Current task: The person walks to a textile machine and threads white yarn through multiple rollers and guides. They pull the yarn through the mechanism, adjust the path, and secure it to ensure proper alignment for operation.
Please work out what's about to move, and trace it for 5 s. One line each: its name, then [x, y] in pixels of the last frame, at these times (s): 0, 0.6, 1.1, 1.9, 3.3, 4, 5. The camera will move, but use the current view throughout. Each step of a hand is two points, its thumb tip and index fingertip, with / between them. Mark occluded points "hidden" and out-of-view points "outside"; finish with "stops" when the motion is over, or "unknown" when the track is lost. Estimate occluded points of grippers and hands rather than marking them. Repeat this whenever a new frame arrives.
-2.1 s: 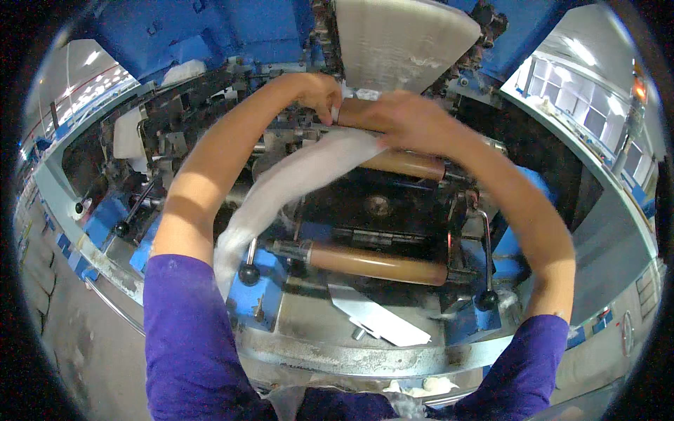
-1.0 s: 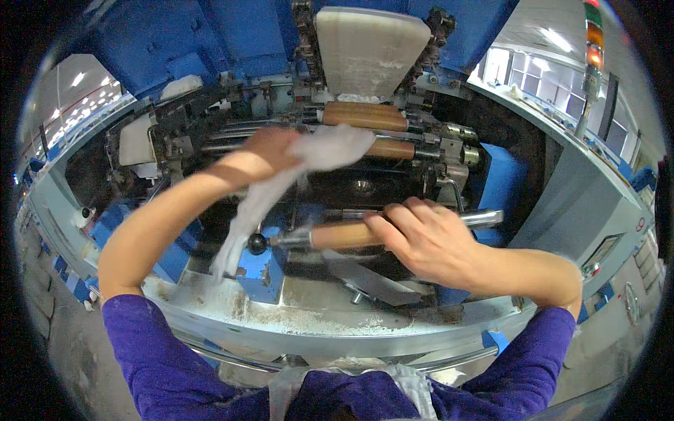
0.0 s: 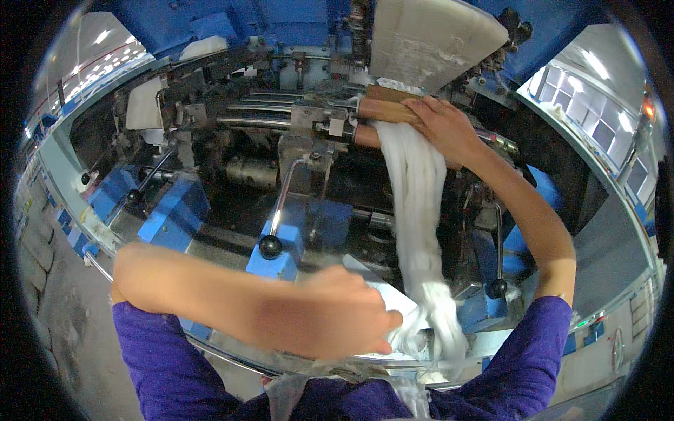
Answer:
white cotton sliver bundle: [423, 258] [416, 252] [416, 252] [359, 12] [366, 273] [371, 266] [371, 266]
brown roller with metal ends: [400, 113] [408, 119] [409, 124] stops
left hand: [380, 348]/[386, 317] [347, 107]/[368, 85] [359, 80]/[378, 54] [425, 180]/[441, 163] [424, 163]/[444, 145] [358, 94]/[359, 75] [407, 76]/[396, 56]
right hand: [413, 128]/[409, 103] [461, 125]/[454, 103] [445, 142]/[438, 115] [405, 19]/[393, 27] [454, 270]/[452, 258] [458, 131]/[452, 121] [475, 128]/[479, 110]

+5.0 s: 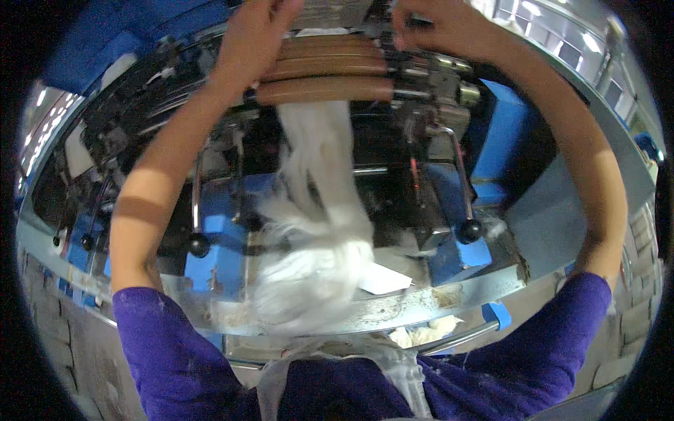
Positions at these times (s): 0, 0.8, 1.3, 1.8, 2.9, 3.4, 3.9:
hinged off-white cloth roller cover: [335, 13] [335, 13] [345, 8] [327, 9] hidden outside [327, 5]
left hand: [301, 16]/[287, 2] [261, 48]/[260, 7] outside outside [481, 90]/[502, 44] [227, 44]/[226, 40] [245, 36]/[264, 35]
right hand: [398, 48]/[401, 28] [392, 24]/[397, 4] [402, 40]/[398, 24] [398, 38]/[393, 12] unknown

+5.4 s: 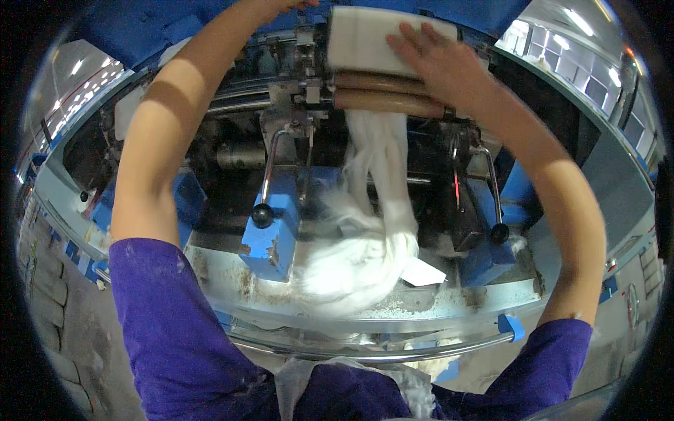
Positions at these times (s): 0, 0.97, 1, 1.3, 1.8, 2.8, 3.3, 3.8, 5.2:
hinged off-white cloth roller cover: [388, 44] outside outside [376, 3] [388, 18] stops
chrome lever with black knob: [269, 171] [269, 171] [269, 171] [269, 171] [269, 171] [269, 171] [255, 78] [270, 149] [270, 149]
left hand: outside outside outside outside [457, 172]/[475, 160] [306, 101]/[322, 85] [273, 89]/[274, 83] [155, 24]/[191, 10] [325, 210]/[333, 197]
right hand: [427, 66]/[391, 36] outside outside outside [507, 160]/[485, 138] [431, 187]/[429, 167] [297, 99]/[322, 109] [454, 49]/[459, 39] [417, 84]/[407, 64]

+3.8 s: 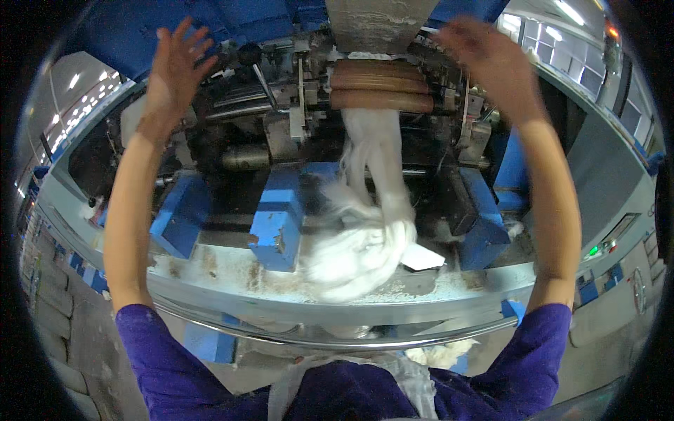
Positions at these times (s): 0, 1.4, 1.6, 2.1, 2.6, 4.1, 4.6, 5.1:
white cotton sliver bundle: [366, 221] [366, 221] [366, 221] [366, 221] [366, 221] [369, 228] [377, 232] [379, 231]
left hand: [164, 35]/[194, 22] [326, 195]/[334, 187] [321, 215]/[319, 200] [324, 210]/[314, 202] [325, 204]/[320, 200] [350, 329]/[369, 313] [299, 342]/[304, 322] [230, 327]/[229, 306]
right hand: [435, 47]/[440, 37] [405, 81]/[396, 64] [407, 50]/[411, 53] [416, 64]/[422, 58] [433, 43]/[444, 54] [368, 141]/[374, 109] [399, 143]/[379, 121] [405, 139]/[386, 119]

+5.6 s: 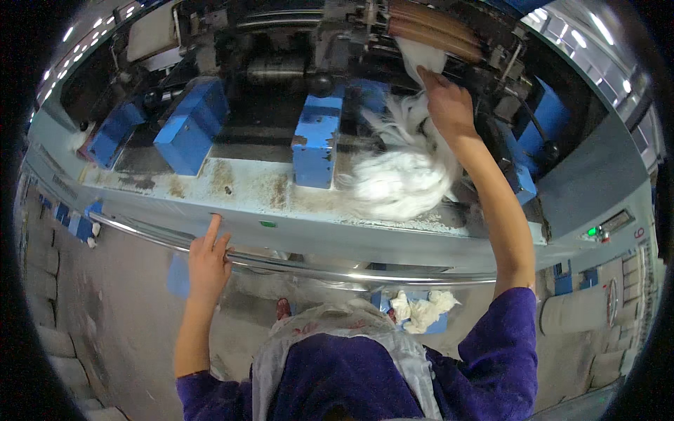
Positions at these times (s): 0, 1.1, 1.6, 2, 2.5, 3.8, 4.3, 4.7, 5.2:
white cotton sliver bundle: [405, 168] [407, 214] [362, 202] [362, 201] [396, 193] [398, 208] [400, 205] [404, 202] [405, 212]
left hand: [222, 258]/[226, 238] [332, 293]/[339, 246] [367, 228]/[384, 192] [366, 230]/[382, 196] [348, 263]/[341, 221] [437, 128]/[437, 139] [429, 145]/[432, 150] [423, 108]/[438, 138] [418, 189]/[408, 180]
right hand: [436, 91]/[421, 66] [449, 222]/[460, 192] [460, 150]/[456, 129] [399, 99]/[381, 83] [445, 222]/[457, 183] [422, 184]/[426, 152] [430, 73]/[421, 70] [462, 143]/[450, 125] [416, 98]/[410, 94]

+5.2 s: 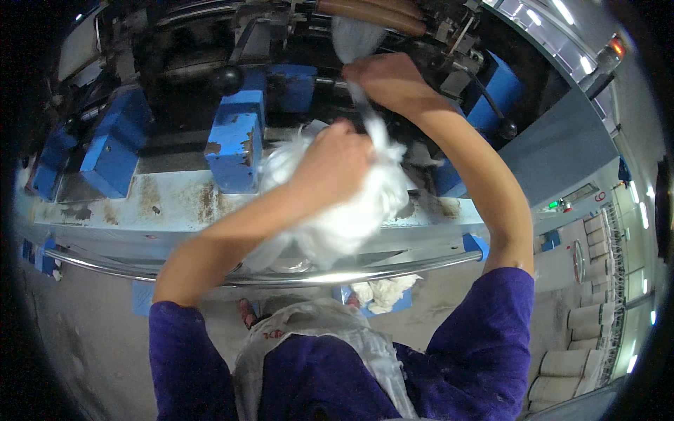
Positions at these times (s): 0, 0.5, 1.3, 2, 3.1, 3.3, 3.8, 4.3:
white cotton sliver bundle: [348, 205] [393, 227] [409, 296] stops
left hand: [360, 178]/[348, 169] [358, 266]/[359, 222] [365, 236]/[366, 232] [381, 244]/[381, 232] outside outside outside/[386, 5] outside
right hand: [352, 79]/[346, 75] [352, 288]/[361, 252] [436, 290]/[429, 273] [350, 84]/[340, 79] [384, 44]/[375, 30] [380, 43]/[390, 26] outside [381, 52]/[380, 46]

